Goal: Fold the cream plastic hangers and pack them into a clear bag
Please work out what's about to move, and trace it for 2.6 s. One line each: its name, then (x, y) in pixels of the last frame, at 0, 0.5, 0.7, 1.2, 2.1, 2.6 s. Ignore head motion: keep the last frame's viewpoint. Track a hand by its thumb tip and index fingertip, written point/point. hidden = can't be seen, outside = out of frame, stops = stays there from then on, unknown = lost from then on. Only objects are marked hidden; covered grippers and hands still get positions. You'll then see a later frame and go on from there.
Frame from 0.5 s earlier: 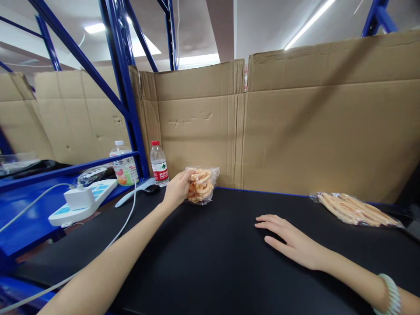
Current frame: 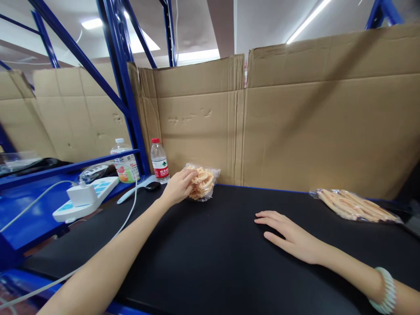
clear bag of folded cream hangers: (201, 179) (203, 180) (201, 180) (200, 180) (199, 173) (228, 198)
left hand: (191, 183)/(199, 175) (206, 199)/(208, 180) (207, 193)/(210, 180) (199, 184)/(198, 175) (185, 167)/(182, 170) (204, 176)/(211, 187)
right hand: (266, 235)/(255, 224) (266, 237)/(256, 224) (266, 237)/(255, 223) (266, 237)/(255, 223) (266, 238)/(255, 224) (275, 211)/(268, 204)

